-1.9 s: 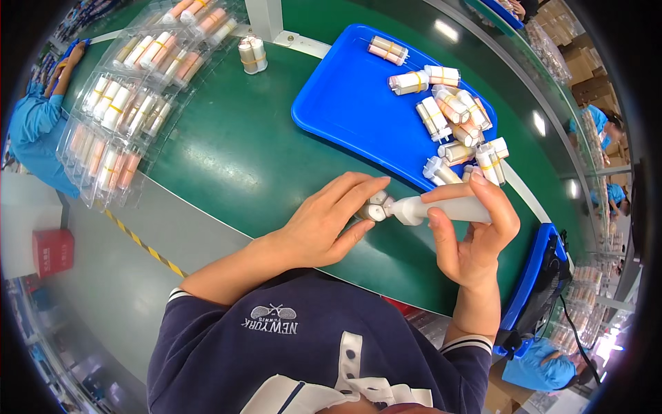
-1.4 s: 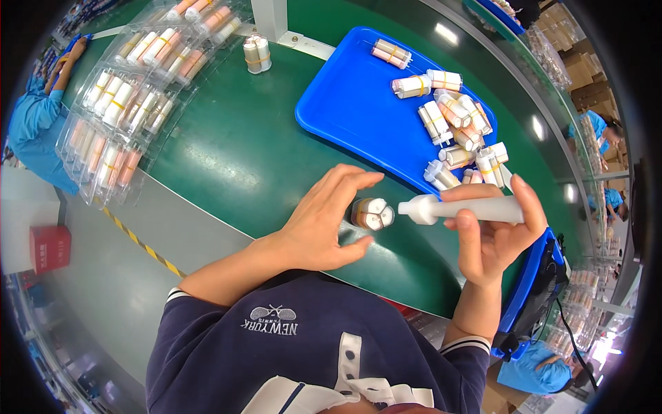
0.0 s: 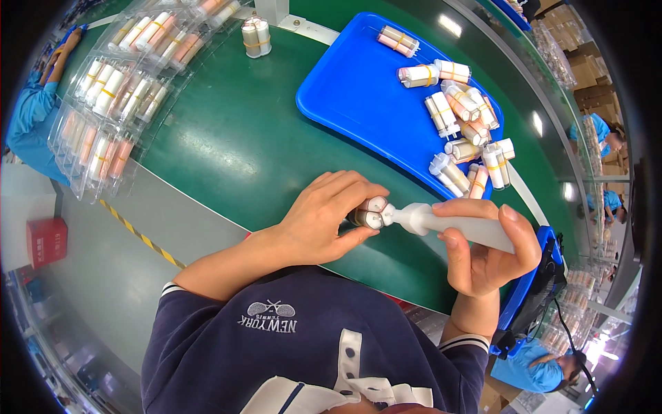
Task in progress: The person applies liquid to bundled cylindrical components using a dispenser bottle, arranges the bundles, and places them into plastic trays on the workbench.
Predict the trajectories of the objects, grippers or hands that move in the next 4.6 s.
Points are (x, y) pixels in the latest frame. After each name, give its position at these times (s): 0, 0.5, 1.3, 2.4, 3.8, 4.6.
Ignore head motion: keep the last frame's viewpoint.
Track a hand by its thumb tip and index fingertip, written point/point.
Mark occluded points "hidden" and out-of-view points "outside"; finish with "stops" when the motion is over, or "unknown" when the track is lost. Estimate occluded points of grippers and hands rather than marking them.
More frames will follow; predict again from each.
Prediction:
white dispenser bottle: (457, 226) (444, 225) (410, 238) (461, 212) (455, 238) (481, 242)
rubber-banded bundle of cylinders: (371, 212) (372, 214) (347, 180) (360, 202) (376, 219) (367, 212)
left hand: (368, 228)/(384, 193) (368, 228)/(384, 193) (339, 181)/(357, 140) (360, 225)/(365, 177) (371, 234)/(380, 202) (366, 220)/(377, 174)
right hand: (437, 227)/(494, 197) (419, 225)/(460, 203) (406, 237)/(392, 205) (452, 208)/(483, 160) (430, 243)/(476, 238) (479, 248)/(562, 240)

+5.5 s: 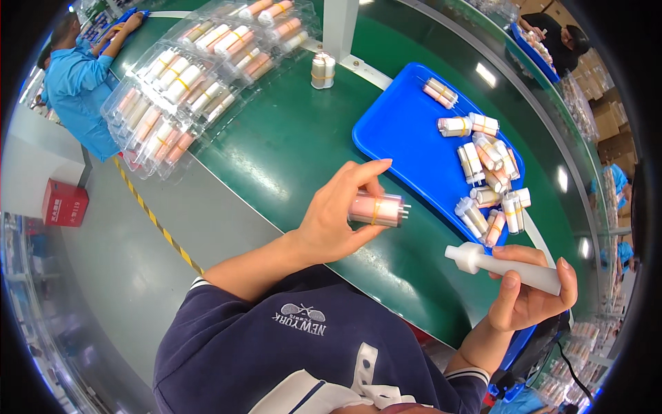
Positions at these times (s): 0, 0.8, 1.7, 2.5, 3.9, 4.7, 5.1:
white dispenser bottle: (505, 269) (504, 266) (504, 267) (475, 248) (510, 258) (529, 269) (539, 264)
rubber-banded bundle of cylinders: (376, 209) (383, 202) (393, 218) (402, 239) (389, 214) (289, 77) (290, 72)
left hand: (382, 221)/(391, 168) (369, 177)/(404, 180) (383, 209)/(409, 188) (396, 255)/(409, 221) (379, 202)/(404, 180) (290, 84)/(283, 62) (350, 104)/(354, 81)
right hand: (509, 272)/(564, 255) (502, 264)/(557, 248) (502, 262)/(558, 245) (457, 251)/(503, 226) (514, 254)/(567, 238) (531, 265)/(579, 250) (532, 264)/(582, 252)

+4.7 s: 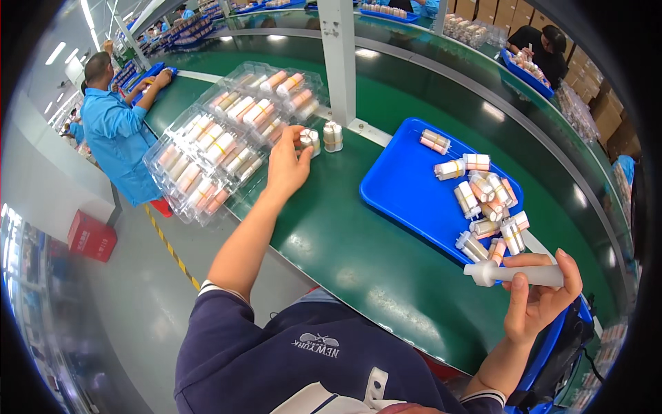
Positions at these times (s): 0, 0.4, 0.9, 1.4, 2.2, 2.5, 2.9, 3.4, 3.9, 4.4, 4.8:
white dispenser bottle: (515, 275) (525, 270) (521, 278) (500, 269) (477, 264) (471, 268) (483, 264) (476, 266) (470, 269) (475, 273) (467, 274)
rubber-banded bundle of cylinders: (450, 169) (450, 169) (451, 170) (424, 275) (424, 273) (425, 272) (425, 274) (426, 273) (423, 273) (418, 277) (419, 279)
left hand: (309, 148)/(302, 129) (358, 162)/(359, 143) (446, 179)/(449, 158) (422, 291)/(433, 266) (422, 289)/(438, 256) (421, 290)/(438, 256) (416, 288)/(434, 257) (421, 288)/(432, 260) (421, 286)/(430, 258) (424, 292)/(423, 267) (424, 297)/(422, 269)
right hand: (519, 273)/(561, 245) (521, 272)/(566, 246) (519, 278)/(562, 252) (493, 270)/(534, 243) (466, 267)/(486, 241) (459, 271)/(474, 258) (472, 268)/(500, 245) (469, 269)/(492, 243) (458, 271)/(471, 251) (465, 274)/(491, 250) (458, 276)/(479, 259)

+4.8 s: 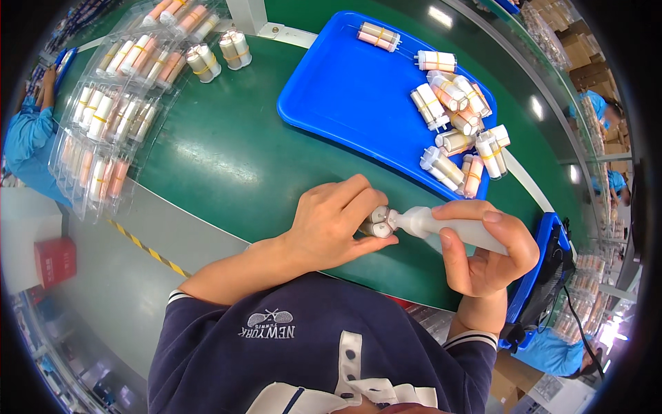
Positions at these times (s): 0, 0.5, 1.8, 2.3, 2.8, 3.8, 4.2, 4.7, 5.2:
white dispenser bottle: (450, 228) (484, 236) (400, 235) (399, 231) (392, 232) (414, 227) (469, 195) (453, 187) (475, 218)
rubber-banded bundle of cylinders: (378, 221) (370, 206) (278, 94) (275, 65) (271, 56) (265, 43) stops
rubber-banded bundle of cylinders: (379, 37) (379, 37) (379, 37) (379, 37) (379, 37) (371, 129) (367, 181) (367, 181) (377, 205)
left hand: (388, 239)/(379, 206) (382, 229)/(370, 192) (235, 82)/(277, 95) (249, 55)/(254, 62) (280, 45)/(273, 26) (365, 131)/(374, 101) (374, 197)/(384, 170) (373, 208)/(382, 155) (379, 228)/(380, 191)
right hand: (434, 225)/(469, 211) (484, 230)/(545, 208) (388, 228)/(375, 198) (388, 225)/(375, 195) (381, 226)/(369, 195) (395, 224)/(388, 188) (455, 188)/(490, 157) (441, 180)/(475, 151) (466, 215)/(533, 190)

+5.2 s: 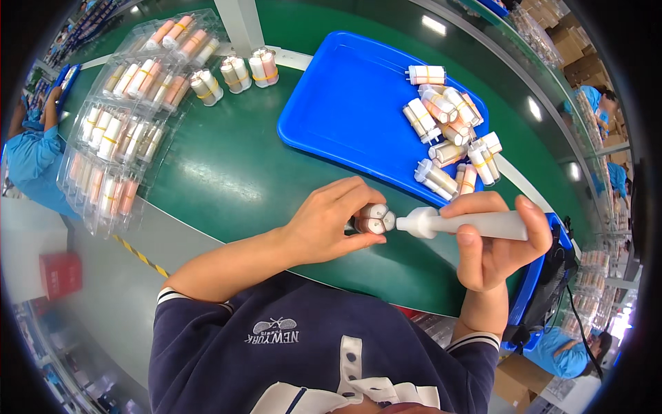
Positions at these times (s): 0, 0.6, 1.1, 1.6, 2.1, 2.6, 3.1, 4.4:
white dispenser bottle: (463, 225) (435, 226) (464, 221) (442, 222) (451, 220) (444, 221) (435, 222) (412, 236)
rubber-banded bundle of cylinders: (374, 218) (375, 221) (377, 218) (376, 221) (374, 221) (373, 224) (373, 222) (317, 145)
left hand: (378, 240)/(378, 205) (381, 241)/(381, 204) (382, 244)/(394, 189) (373, 237)/(388, 203) (373, 241)/(394, 198) (371, 239)/(385, 210) (369, 239)/(382, 209) (283, 128)/(330, 155)
right hand: (456, 223)/(517, 194) (419, 225)/(453, 197) (456, 216)/(519, 190) (429, 222)/(468, 193) (439, 218)/(490, 186) (434, 221)/(473, 189) (422, 218)/(461, 194) (400, 232)/(388, 203)

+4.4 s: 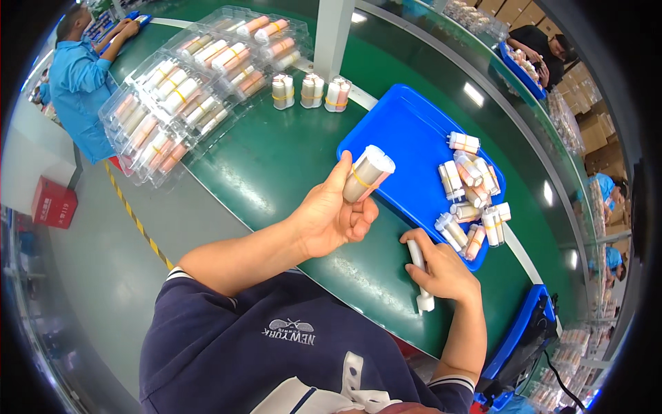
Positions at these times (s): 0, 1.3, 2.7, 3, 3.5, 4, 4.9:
white dispenser bottle: (420, 274) (413, 275) (417, 277) (482, 237) (450, 238) (447, 237) (440, 240)
rubber-banded bundle of cylinders: (367, 174) (305, 108) stops
rubber-banded bundle of cylinders: (468, 170) (468, 170) (373, 231) (372, 233) (379, 239) stops
left hand: (345, 151)/(375, 186) (416, 178)/(434, 167) (374, 243)/(382, 200) (375, 251)/(385, 208) (373, 259)/(392, 217) (372, 252)/(387, 222) (370, 255)/(389, 223)
right hand: (410, 269)/(407, 241) (410, 266)/(404, 239) (412, 271)/(408, 240) (478, 230)/(515, 189) (431, 242)/(465, 214) (431, 244)/(469, 217) (425, 241)/(458, 219)

